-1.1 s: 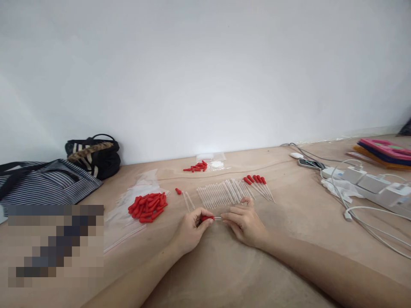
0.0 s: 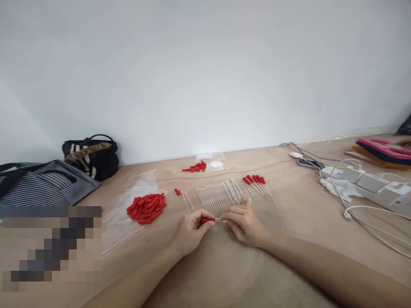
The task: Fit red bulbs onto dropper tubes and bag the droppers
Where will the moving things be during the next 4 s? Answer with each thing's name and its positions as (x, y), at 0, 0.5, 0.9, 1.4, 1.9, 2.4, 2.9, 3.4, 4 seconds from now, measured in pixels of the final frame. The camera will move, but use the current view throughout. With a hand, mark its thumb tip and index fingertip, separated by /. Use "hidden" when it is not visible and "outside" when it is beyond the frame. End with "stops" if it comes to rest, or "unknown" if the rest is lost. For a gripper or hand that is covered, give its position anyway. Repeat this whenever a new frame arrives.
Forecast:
red rubber bulb: (208, 220) (207, 221) (210, 208) (250, 178) stops
clear dropper tube: (223, 220) (221, 221) (225, 209) (259, 187) hidden hidden hidden hidden hidden
pile of red bulbs: (146, 208) (146, 208) (146, 208) (146, 208) (146, 208) (149, 208) (166, 205) (173, 203) (170, 201)
stack of clear zip bags: (129, 215) (129, 215) (129, 215) (129, 215) (129, 215) (130, 205) (141, 201) (141, 200) (145, 201)
left hand: (214, 222)/(214, 221) (214, 224)/(214, 222) (214, 224)/(208, 204) (196, 219)/(195, 207) (193, 216)/(194, 215) (141, 192)/(146, 191) (165, 190)/(168, 192) (169, 189)/(171, 188) (187, 186)/(186, 190)
right hand: (227, 220)/(220, 221) (223, 221)/(218, 222) (228, 211)/(221, 211) (259, 182)/(256, 187) (257, 182)/(256, 185) (256, 183)/(254, 183) (257, 183)/(255, 184) (256, 183)/(254, 184) (252, 185)/(250, 186)

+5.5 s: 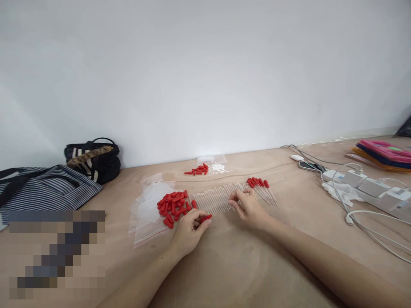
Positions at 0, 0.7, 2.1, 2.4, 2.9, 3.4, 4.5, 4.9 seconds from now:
red rubber bulb: (206, 218) (208, 218) (207, 223) (206, 219) (247, 180) (246, 182) (244, 182) (243, 182)
clear dropper tube: (234, 203) (223, 216) (221, 221) (220, 217) (256, 190) (254, 190) stops
left hand: (210, 221)/(210, 220) (211, 219)/(214, 217) (213, 224)/(215, 222) (210, 221)/(213, 218) (209, 219)/(210, 216) (205, 218)/(207, 219) (202, 216)/(203, 218) (197, 210)/(191, 201)
right hand: (232, 200)/(231, 203) (226, 217)/(222, 219) (225, 220)/(217, 224) (223, 219)/(219, 220) (255, 187)/(256, 193) (253, 188)/(255, 191) (253, 193)/(256, 201) (251, 192)/(253, 199)

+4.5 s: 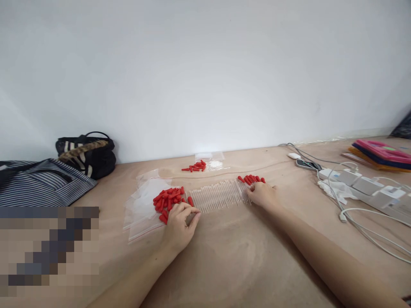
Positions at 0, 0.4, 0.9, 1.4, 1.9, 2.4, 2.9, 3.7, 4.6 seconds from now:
red rubber bulb: hidden hidden hidden (201, 209) (201, 209) (200, 213) (201, 214) (201, 215) (202, 221)
clear dropper tube: hidden hidden hidden (240, 194) (218, 208) (216, 212) (216, 212) (217, 214) (217, 219)
left hand: (197, 212)/(199, 214) (193, 206)/(187, 198) (190, 204)/(188, 198) (199, 209)/(199, 206) (204, 213)/(205, 207) (206, 215)/(208, 209) (205, 216)/(207, 207) (205, 217)/(207, 209) (208, 222)/(211, 215)
right hand: (249, 190)/(252, 198) (247, 189)/(249, 196) (247, 190)/(250, 198) (238, 191)/(238, 194) (227, 211)/(216, 209) (222, 214)/(213, 211) (222, 214)/(214, 212) (222, 217)/(212, 215) (222, 220)/(214, 221)

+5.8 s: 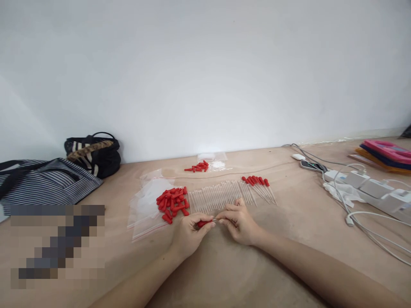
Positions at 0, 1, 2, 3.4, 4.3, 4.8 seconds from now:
red rubber bulb: (205, 223) (247, 176) (248, 180) stops
clear dropper tube: (219, 221) (256, 185) hidden hidden hidden hidden
red rubber bulb: hidden hidden hidden (204, 214) (204, 222) (204, 223)
left hand: (211, 223)/(214, 219) (202, 215)/(202, 204) (187, 205)/(187, 205) (207, 219)/(207, 207) (210, 225)/(209, 218) (211, 225)/(210, 217)
right hand: (221, 220)/(215, 222) (256, 185)/(250, 183) (251, 192)/(253, 198) (224, 216)/(216, 216) (228, 221)/(215, 223) (226, 223)/(214, 224)

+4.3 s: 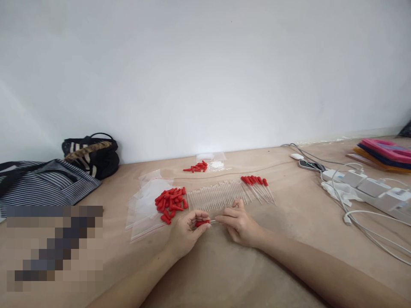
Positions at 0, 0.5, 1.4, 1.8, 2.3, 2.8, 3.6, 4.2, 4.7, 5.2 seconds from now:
red rubber bulb: (203, 222) (203, 223) (245, 181) stops
clear dropper tube: (218, 221) (217, 221) (251, 192) hidden hidden hidden (253, 193) stops
red rubber bulb: hidden hidden hidden hidden hidden (205, 224) (200, 215) (202, 217) (203, 222) (203, 224)
clear dropper tube: hidden hidden hidden hidden hidden hidden (218, 211) (218, 217) (218, 220) (218, 222)
left hand: (209, 225)/(208, 218) (209, 225)/(209, 218) (187, 207)/(185, 202) (183, 209)/(183, 206) (187, 204)/(183, 207) (199, 225)/(203, 225) (203, 216)/(204, 216) (206, 217)/(207, 217) (208, 222)/(210, 221) (209, 223)/(209, 222)
right hand: (227, 221)/(213, 223) (225, 223)/(213, 224) (248, 185)/(248, 190) (248, 188)/(247, 190) (248, 188)/(250, 190) (249, 189)/(251, 192) (226, 214)/(216, 212) (221, 219)/(212, 217) (225, 222)/(213, 222) (220, 222)/(212, 225)

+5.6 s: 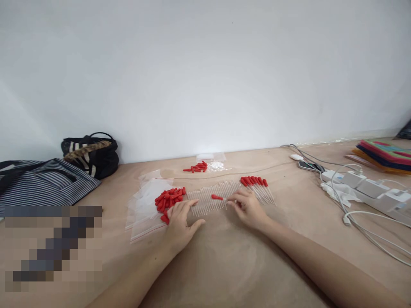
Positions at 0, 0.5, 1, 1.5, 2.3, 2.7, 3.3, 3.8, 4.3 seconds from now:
red rubber bulb: (217, 198) (242, 183) stops
clear dropper tube: (232, 201) (249, 194) hidden hidden (251, 196) stops
clear dropper tube: hidden hidden hidden (240, 194) (218, 210) (217, 213) (218, 217) stops
left hand: (201, 219)/(199, 203) (184, 211)/(183, 207) (185, 204)/(186, 207) (204, 219)/(209, 213) (203, 216)/(208, 212) (205, 215)/(208, 209) (207, 221)/(208, 212) (208, 225)/(210, 216) (208, 223)/(213, 215)
right hand: (231, 201)/(228, 204) (248, 188)/(247, 193) (241, 192)/(245, 193) (244, 192)/(246, 198) (224, 212)/(216, 211) (220, 216)/(214, 214) (222, 220)/(215, 221) (220, 223)/(214, 225) (224, 219)/(217, 222)

